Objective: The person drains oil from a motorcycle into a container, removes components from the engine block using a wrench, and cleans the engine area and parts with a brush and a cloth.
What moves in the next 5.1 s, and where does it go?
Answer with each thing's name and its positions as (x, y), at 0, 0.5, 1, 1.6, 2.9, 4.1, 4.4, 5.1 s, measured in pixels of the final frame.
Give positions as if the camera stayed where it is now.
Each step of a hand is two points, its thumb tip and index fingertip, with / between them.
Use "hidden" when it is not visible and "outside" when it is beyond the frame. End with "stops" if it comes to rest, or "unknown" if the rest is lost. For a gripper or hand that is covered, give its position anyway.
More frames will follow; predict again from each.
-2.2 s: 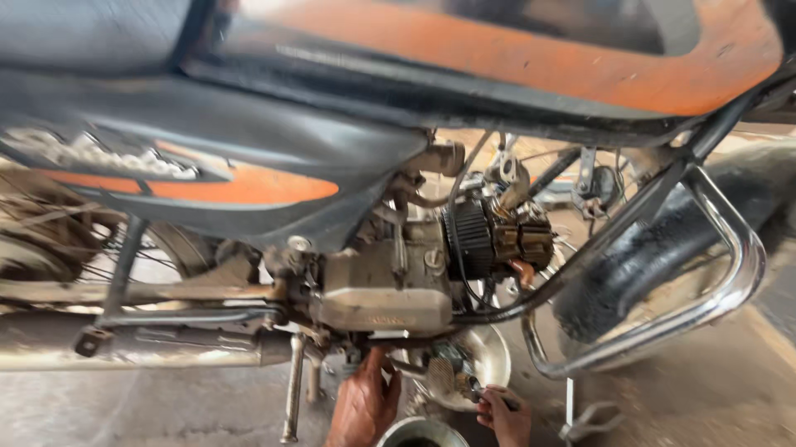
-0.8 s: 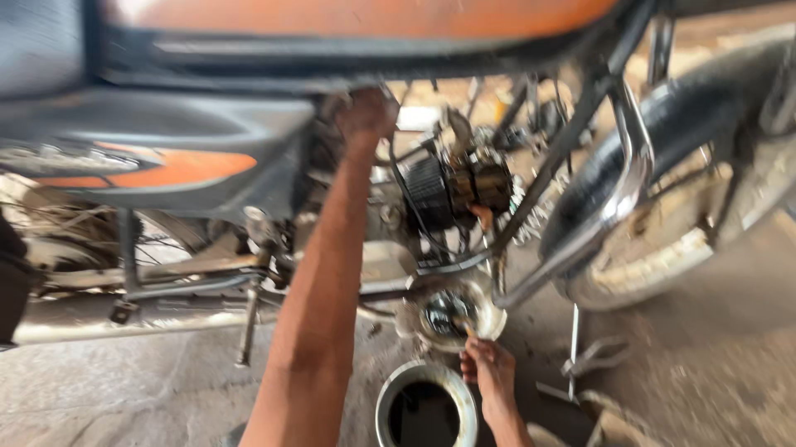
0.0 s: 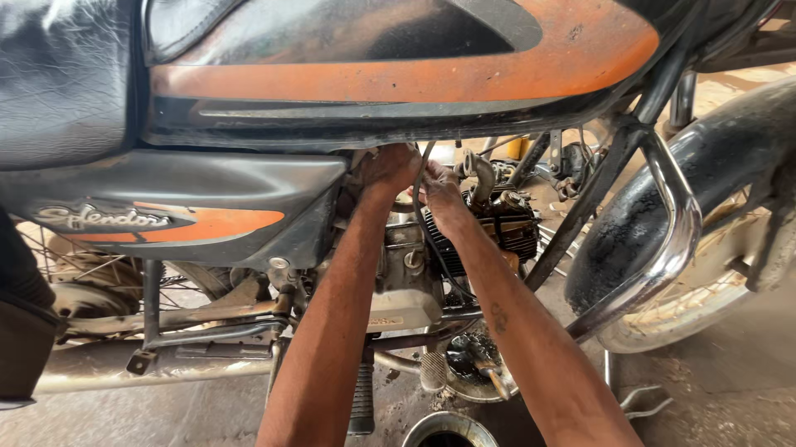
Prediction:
shallow steel bowl: (478, 365) (478, 365) (478, 365) (478, 365) (478, 365) (467, 339) (461, 339) (461, 335)
rubber fuel hose: (417, 199) (417, 199) (422, 182) (423, 152) (420, 157) (403, 182) (397, 187) (398, 188)
left hand: (414, 155)/(405, 148) (416, 154)/(408, 158) (463, 214)/(466, 208) (462, 176)/(452, 175) (447, 175)/(443, 168) (465, 183)/(475, 184) (472, 178)/(479, 180) (468, 176)/(483, 170)
right hand: (416, 168)/(411, 165) (453, 188)/(458, 187) (491, 214)/(484, 215) (482, 72)/(474, 86) (473, 43)/(471, 55) (448, 364)/(446, 352) (442, 367)/(441, 355) (441, 368)/(440, 357)

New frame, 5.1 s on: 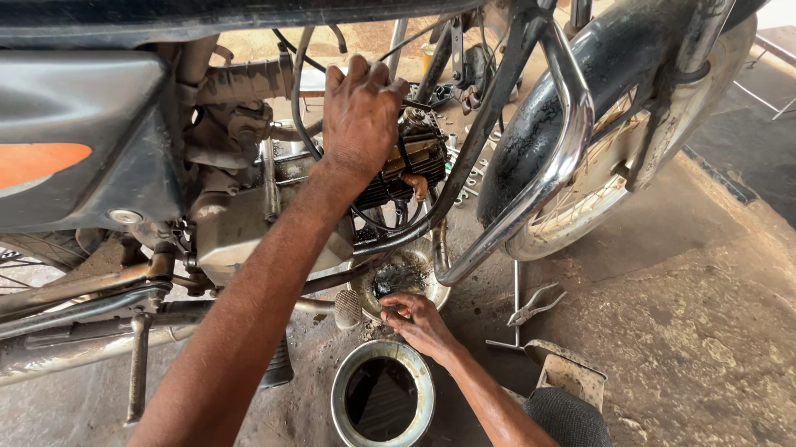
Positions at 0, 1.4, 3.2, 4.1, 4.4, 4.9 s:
cleaning brush: hidden hidden (430, 308) (428, 298) (399, 143) (430, 127)
rubber fuel hose: (298, 118) (299, 95) hidden (305, 60) (305, 51) (299, 55)
left hand: (386, 99)/(403, 90) (362, 109)/(374, 111) (358, 135)/(356, 133) (342, 119)/(355, 110) (343, 120)/(346, 120) (340, 113)/(351, 100)
right hand: (383, 316)/(381, 305) (383, 318)/(381, 307) (431, 311)/(448, 297) (420, 298)/(419, 283) (396, 146)/(393, 130) (402, 133)/(400, 115)

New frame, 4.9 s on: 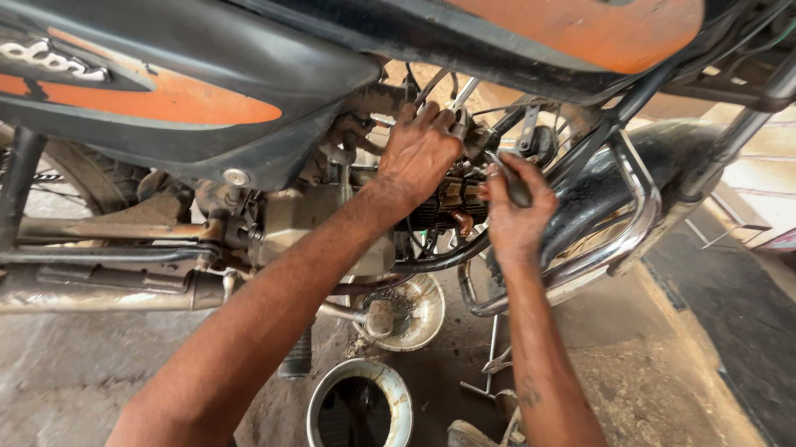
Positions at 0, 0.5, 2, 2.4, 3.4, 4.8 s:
cleaning brush: (507, 178) (524, 187) (498, 152) (506, 158) (505, 185) (508, 240)
rubber fuel hose: (424, 93) (426, 98) (417, 96) (418, 93) (390, 133) (387, 135)
left hand: (440, 146)/(451, 139) (447, 134)/(453, 134) (437, 157)/(444, 154) (436, 162)/(443, 158) (462, 154)/(467, 151) (463, 163)/(467, 158)
right hand: (487, 176)/(489, 162) (510, 172)/(509, 164) (483, 156)/(483, 152) (493, 160)/(492, 155) (496, 181)/(499, 174) (531, 237)/(525, 234)

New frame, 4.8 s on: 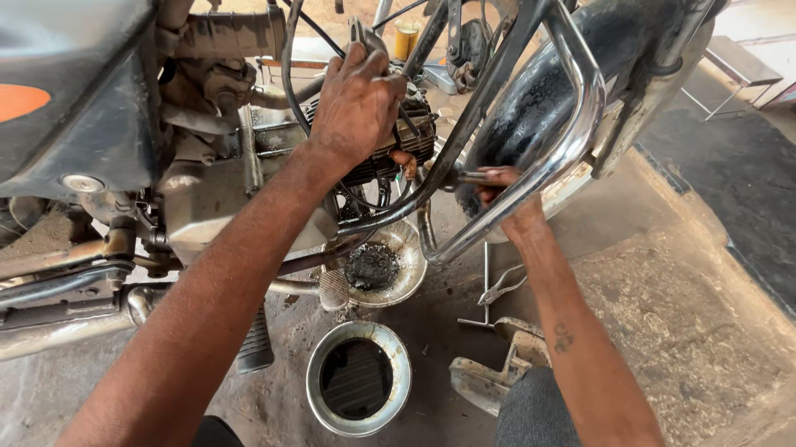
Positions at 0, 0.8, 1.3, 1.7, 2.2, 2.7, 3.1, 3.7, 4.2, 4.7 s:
cleaning brush: (470, 178) (458, 322) (414, 179) (429, 191) (432, 181) (422, 196) (431, 187) (426, 193) (415, 212) (411, 209)
right hand: (494, 168)/(488, 166) (474, 320)/(474, 310) (410, 173)/(416, 159) (418, 179)/(419, 173) (418, 175)/(419, 171) (416, 186)/(413, 186) (423, 175)/(424, 170) (416, 184)/(419, 177) (400, 205)/(404, 198) (396, 208)/(402, 196)

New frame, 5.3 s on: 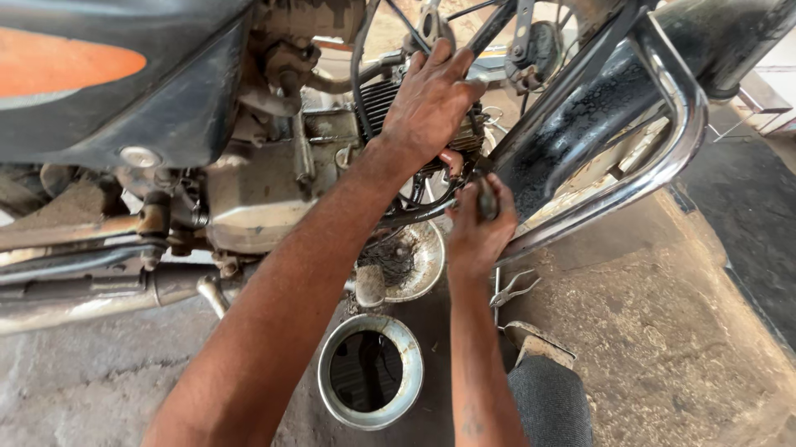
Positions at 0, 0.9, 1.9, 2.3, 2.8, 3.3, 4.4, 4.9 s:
cleaning brush: (484, 192) (466, 187) (502, 138) (482, 122) (483, 111) (489, 104) (477, 97) (479, 120)
rubber fuel hose: (356, 81) (368, 55) (384, 15) (391, 6) (383, 9) outside stops
left hand: (458, 104)/(477, 94) (443, 107)/(441, 110) (432, 88)/(442, 87) (435, 100)/(441, 80) (434, 90)/(437, 90) (430, 88)/(439, 87) (418, 93)/(430, 84) (427, 89)/(435, 87)
right hand: (471, 185)/(478, 176) (452, 190)/(452, 179) (483, 146)/(479, 130) (472, 129)/(467, 122) (466, 120)/(465, 114) (465, 120)/(459, 116) (466, 111)/(459, 93) (474, 121)/(466, 111)

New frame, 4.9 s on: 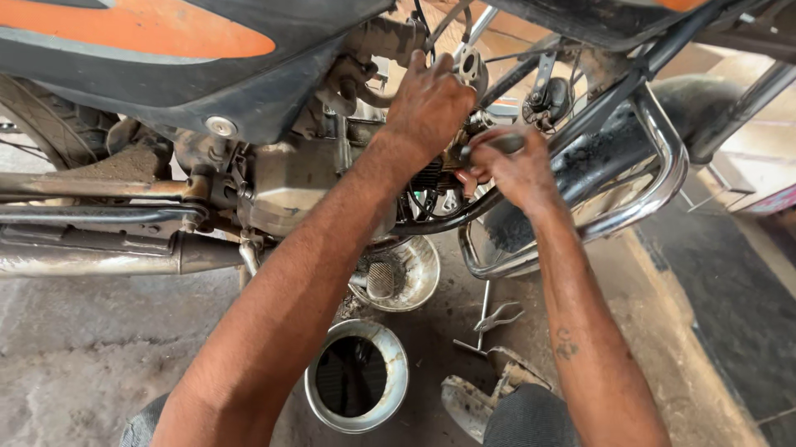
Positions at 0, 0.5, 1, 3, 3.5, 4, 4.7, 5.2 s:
cleaning brush: (491, 147) (472, 175) (461, 190) (399, 279) (331, 284) (312, 289) hidden hidden
shallow steel bowl: (396, 269) (396, 269) (396, 269) (396, 269) (382, 277) (356, 268) (372, 279) (378, 281)
rubber fuel hose: (435, 35) (433, 47) (429, 50) hidden hidden hidden (439, 44) (438, 52)
left hand: (451, 115)/(458, 114) (444, 120)/(442, 132) (443, 121)/(440, 133) unknown
right hand: (487, 147)/(481, 138) (471, 180)/(465, 168) (443, 197)/(444, 190) (383, 289)/(393, 275) (333, 293)/(332, 282) (304, 298)/(311, 276) (388, 317)/(398, 296) (411, 313)/(415, 292)

